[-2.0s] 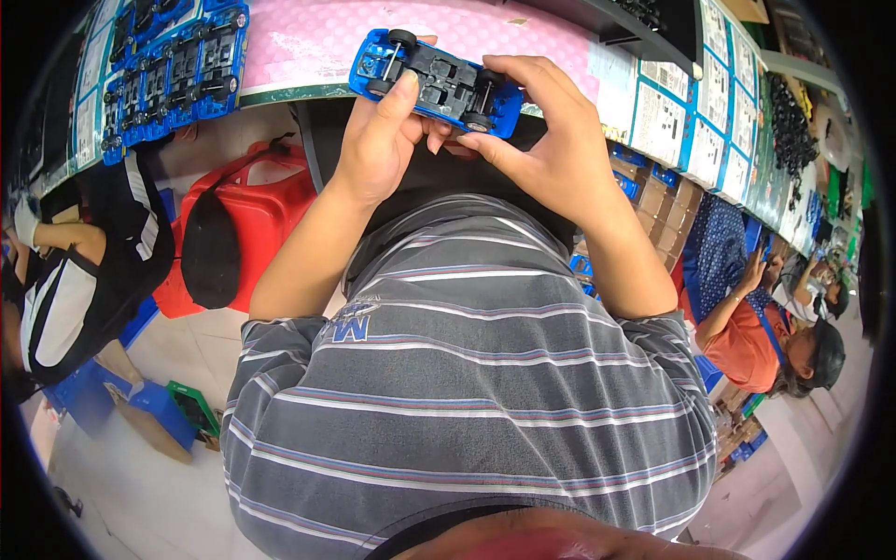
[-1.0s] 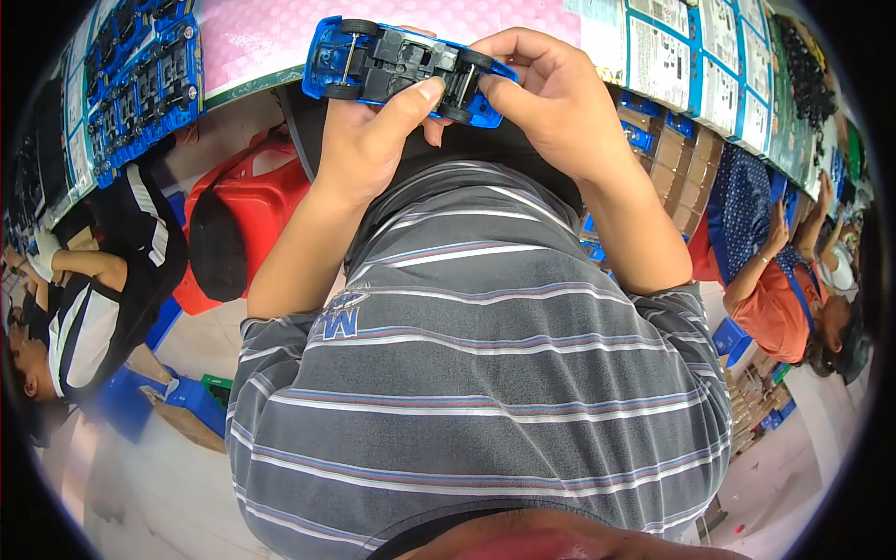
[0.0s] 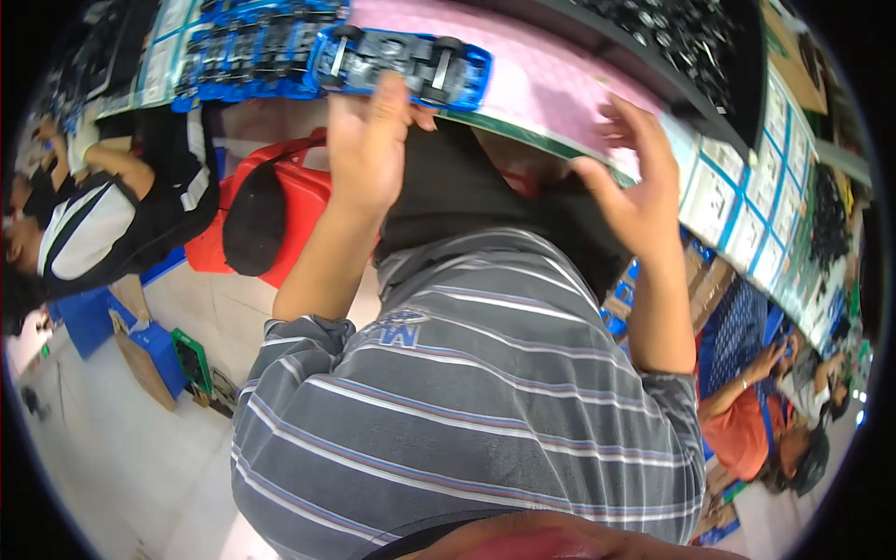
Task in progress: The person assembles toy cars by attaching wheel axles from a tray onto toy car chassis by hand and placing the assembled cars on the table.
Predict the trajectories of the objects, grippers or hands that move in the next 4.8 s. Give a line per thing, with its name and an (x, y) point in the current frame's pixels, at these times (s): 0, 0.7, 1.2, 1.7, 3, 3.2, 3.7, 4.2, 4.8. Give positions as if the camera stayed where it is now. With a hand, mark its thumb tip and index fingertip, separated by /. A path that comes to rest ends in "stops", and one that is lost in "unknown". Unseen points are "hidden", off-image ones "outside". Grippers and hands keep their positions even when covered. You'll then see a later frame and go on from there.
blue toy car: (400, 67) (167, 25) (213, 1) outside stops
blue toy car: hidden hidden hidden hidden (795, 246) (795, 246) (795, 246) (794, 262) (763, 228)
metal axle with black wheels: hidden hidden hidden hidden (769, 77) (768, 175) (744, 159) (798, 277) (766, 256)
metal axle with black wheels: hidden hidden hidden hidden hidden hidden hidden outside (656, 146)
left hand: (389, 79)/(396, 59) (163, 20)/(170, 22) outside/(208, 0) (391, 1)/outside (530, 78)/(533, 70) (529, 50)/(541, 41) outside outside (648, 179)/(668, 119)
right hand: (578, 159)/(611, 99) (634, 124)/(641, 108) unknown

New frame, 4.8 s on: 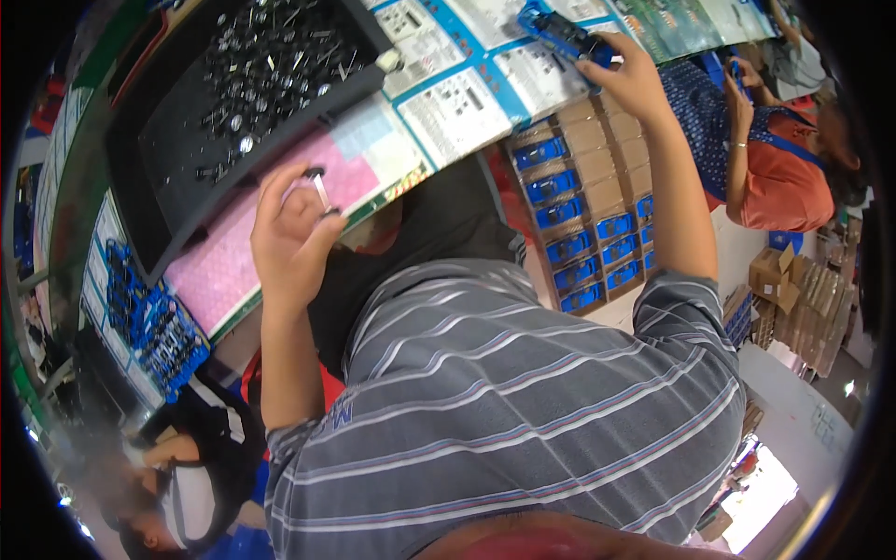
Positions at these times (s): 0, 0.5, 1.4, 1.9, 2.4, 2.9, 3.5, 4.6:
blue toy car: (567, 36) (446, 127) (445, 127) (389, 174) (312, 236) (196, 375) (115, 360) (119, 358)
metal axle with black wheels: (596, 52) (478, 125) (474, 122) (426, 172) (343, 229) (224, 348) hidden hidden
metal axle with black wheels: (322, 192) (409, 130) (410, 134) (346, 175) (279, 240) (189, 367) hidden hidden
left hand: (346, 215)/(308, 162) (422, 161)/(408, 108) (429, 158)/(413, 107) (394, 218)/(372, 172) (315, 250)/(302, 225) (199, 374)/(188, 353) (109, 354)/(115, 346) (116, 338)/(106, 336)
right hand: (586, 65)/(595, 37) (483, 153)/(476, 103) (472, 147)/(471, 94) (425, 207)/(421, 143) (352, 257)/(326, 203) (338, 175)/(328, 158) (339, 170)/(332, 156) (347, 159)/(344, 155)

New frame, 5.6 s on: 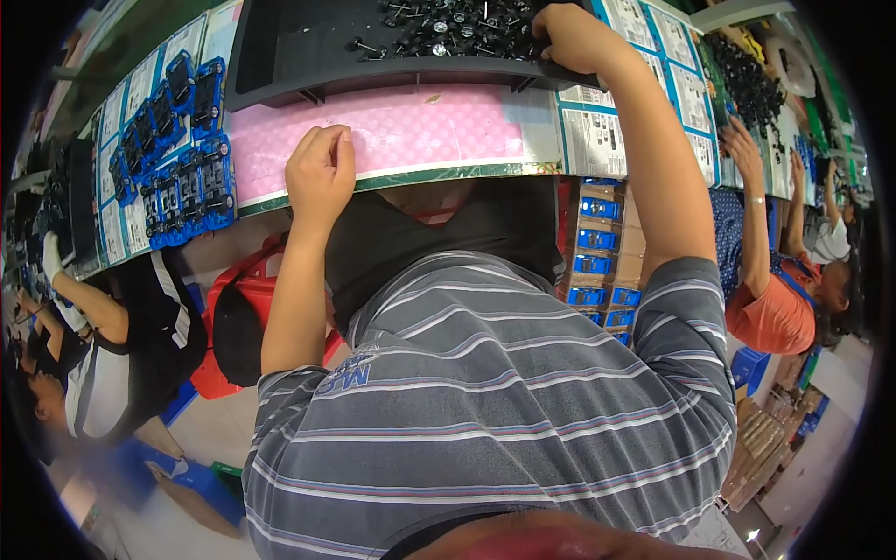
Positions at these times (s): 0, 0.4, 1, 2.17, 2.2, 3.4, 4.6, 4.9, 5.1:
blue toy car: hidden (728, 118) (728, 118) (452, 161) (446, 159) (425, 170) (350, 192) (211, 229) (131, 242)
metal axle with black wheels: hidden (623, 37) (706, 134) (496, 171) (488, 170) (454, 179) (386, 212) (259, 236) hidden
metal axle with black wheels: hidden hidden hidden hidden hidden (553, 27) (332, 169) (199, 214) hidden
left hand: (348, 135)/(347, 133) (349, 137)/(348, 135) (336, 137)/(335, 138) (472, 162)/(456, 125) (461, 161)/(446, 125) (429, 172)/(414, 142) (348, 188)/(351, 164) (208, 232)/(211, 213) (120, 245)/(127, 233)
right hand: (547, 43)/(541, 32) (629, 21)/(632, 10) (692, 127)/(710, 121) (557, 125)/(552, 79) (565, 84)/(559, 51) (557, 40)/(554, 26) (512, 98)/(520, 98) (534, 98)/(541, 102) (532, 96)/(539, 100)

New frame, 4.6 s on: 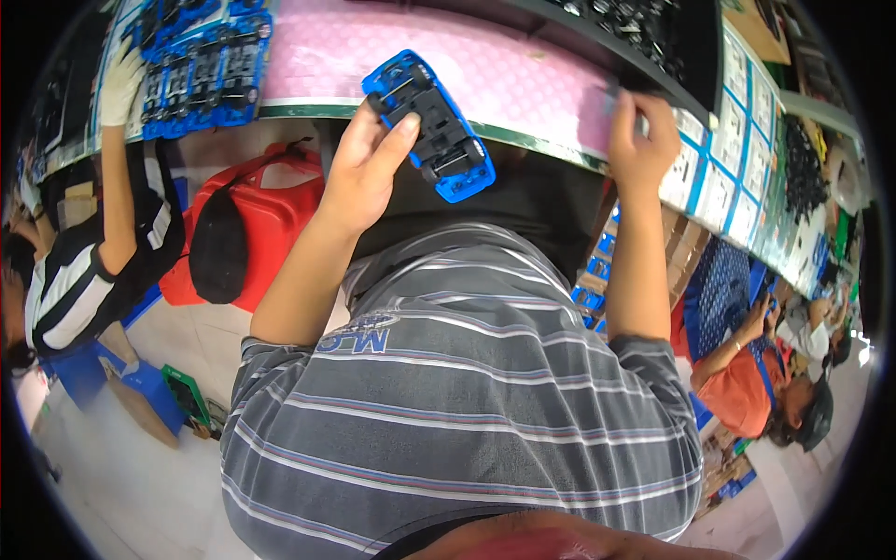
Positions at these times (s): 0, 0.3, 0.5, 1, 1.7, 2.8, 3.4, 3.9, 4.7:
blue toy car: (428, 126) (228, 124) (120, 125) (146, 43) (134, 36) hidden hidden hidden hidden
metal axle with black wheels: (451, 160) (282, 143) hidden hidden hidden hidden hidden hidden hidden
metal axle with black wheels: (402, 88) (213, 101) hidden hidden hidden hidden hidden hidden hidden
metal axle with black wheels: hidden hidden hidden hidden hidden (696, 142) (692, 158) (726, 181) hidden
left hand: (417, 118)/(425, 90) (218, 125)/(228, 102) (109, 126)/(122, 112) (142, 37)/(149, 43) (280, 16)/outside (469, 70)/(469, 60) (457, 67)/(456, 58) stops
right hand: (618, 93)/(625, 96) (634, 100)/(636, 107) (632, 98)/(635, 104) (632, 102)/(635, 111) (711, 104)/(710, 114) (694, 148)/(717, 130) (693, 174)/(699, 164) (723, 186)/(728, 181) (770, 217)/(785, 227)

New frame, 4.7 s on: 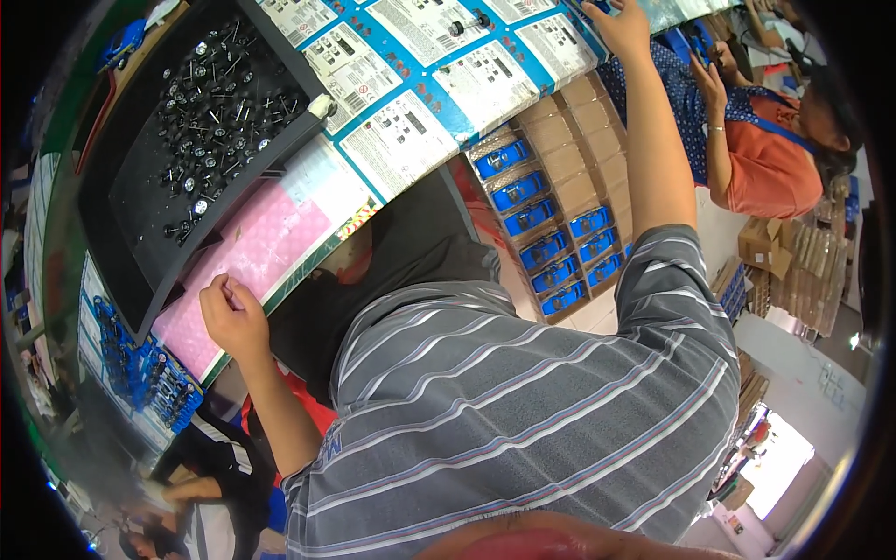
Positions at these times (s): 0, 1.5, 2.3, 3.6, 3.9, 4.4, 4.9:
blue toy car: (599, 7) (320, 215) (297, 258) (287, 296) (288, 304) (279, 298) (278, 297)
metal axle with black wheels: hidden (369, 194) hidden (342, 269) (339, 276) (334, 274) (299, 319)
metal axle with black wheels: (469, 24) (469, 24) (287, 244) (271, 275) (269, 281) (266, 275) (241, 326)
left hand: (233, 279)/(230, 275) (340, 200)/(359, 190) (355, 233)/(364, 229) (325, 283)/(337, 271) (322, 284)/(337, 268) (320, 275)/(334, 269) (327, 267)/(336, 264)
right hand: (593, 2)/outside (469, 75)/(477, 39) (300, 244)/(283, 234) (354, 287)/(353, 278) (353, 297)/(345, 271) (328, 291)/(309, 234) (283, 306)/(267, 257)

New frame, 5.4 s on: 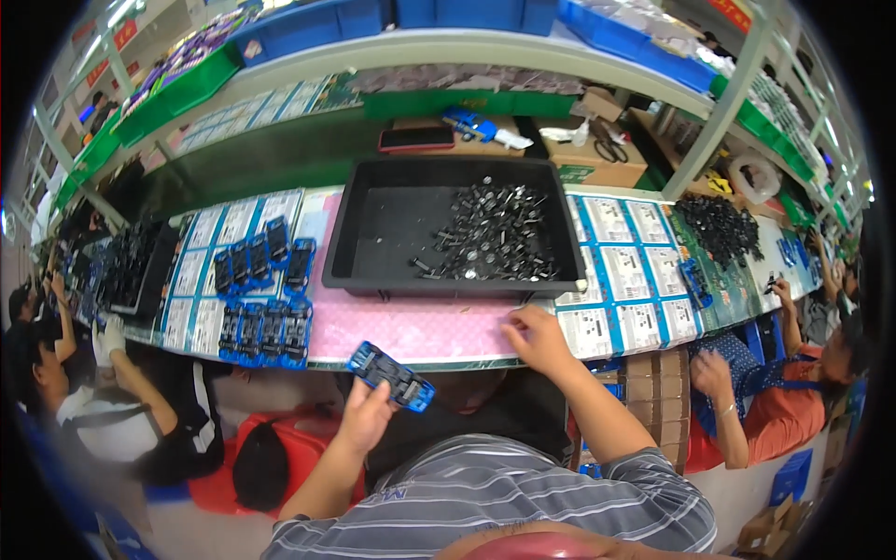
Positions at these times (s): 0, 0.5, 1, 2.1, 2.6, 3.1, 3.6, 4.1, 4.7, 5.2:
blue toy car: (391, 377) (207, 347) (201, 307) (210, 282) (210, 282) (210, 282) (210, 282) hidden hidden hidden
metal axle with black wheels: hidden hidden hidden hidden hidden hidden (509, 245) (613, 271) (586, 260) (588, 258)
left hand: (385, 382)/(386, 357) (200, 347)/(199, 334) (193, 301)/(196, 303) (403, 331)/(403, 315) (426, 326)/(425, 322) (430, 331)/(428, 329) (433, 333)/(431, 331) (424, 322)/(426, 316) (491, 282)/(457, 249) (518, 258)/(505, 222)
right hand: (507, 329)/(512, 318) (516, 320)/(518, 313) (513, 327)/(516, 319) (509, 329)/(511, 322) (508, 325)/(511, 322) (514, 330)/(516, 325) (511, 245)/(512, 236) (608, 277)/(610, 273) (588, 264)/(585, 261) (593, 264)/(589, 261)

